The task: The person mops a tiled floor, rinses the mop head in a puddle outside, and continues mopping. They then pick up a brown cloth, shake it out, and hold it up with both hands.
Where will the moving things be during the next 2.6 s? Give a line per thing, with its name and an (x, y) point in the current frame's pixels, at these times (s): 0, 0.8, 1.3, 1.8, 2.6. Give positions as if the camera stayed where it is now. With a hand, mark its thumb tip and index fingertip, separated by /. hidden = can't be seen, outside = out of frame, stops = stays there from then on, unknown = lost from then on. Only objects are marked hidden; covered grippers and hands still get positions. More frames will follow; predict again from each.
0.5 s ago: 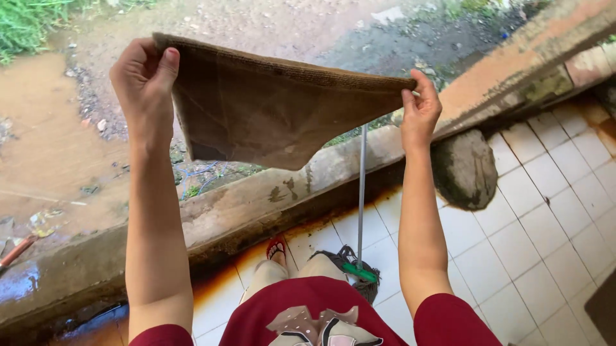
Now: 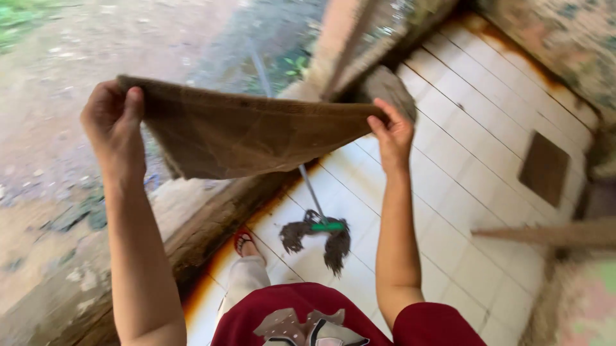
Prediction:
brown cloth: (245, 130) (357, 233) (419, 256) (514, 263) (542, 204)
left hand: (139, 91)/(140, 93) (298, 180)/(300, 182) (371, 193)/(371, 194) (466, 196)/(465, 196) (499, 152)/(498, 152)
right hand: (370, 120)/(376, 102) (448, 255)/(453, 245) (508, 311)/(516, 303) (601, 320)/outside (613, 250)/outside

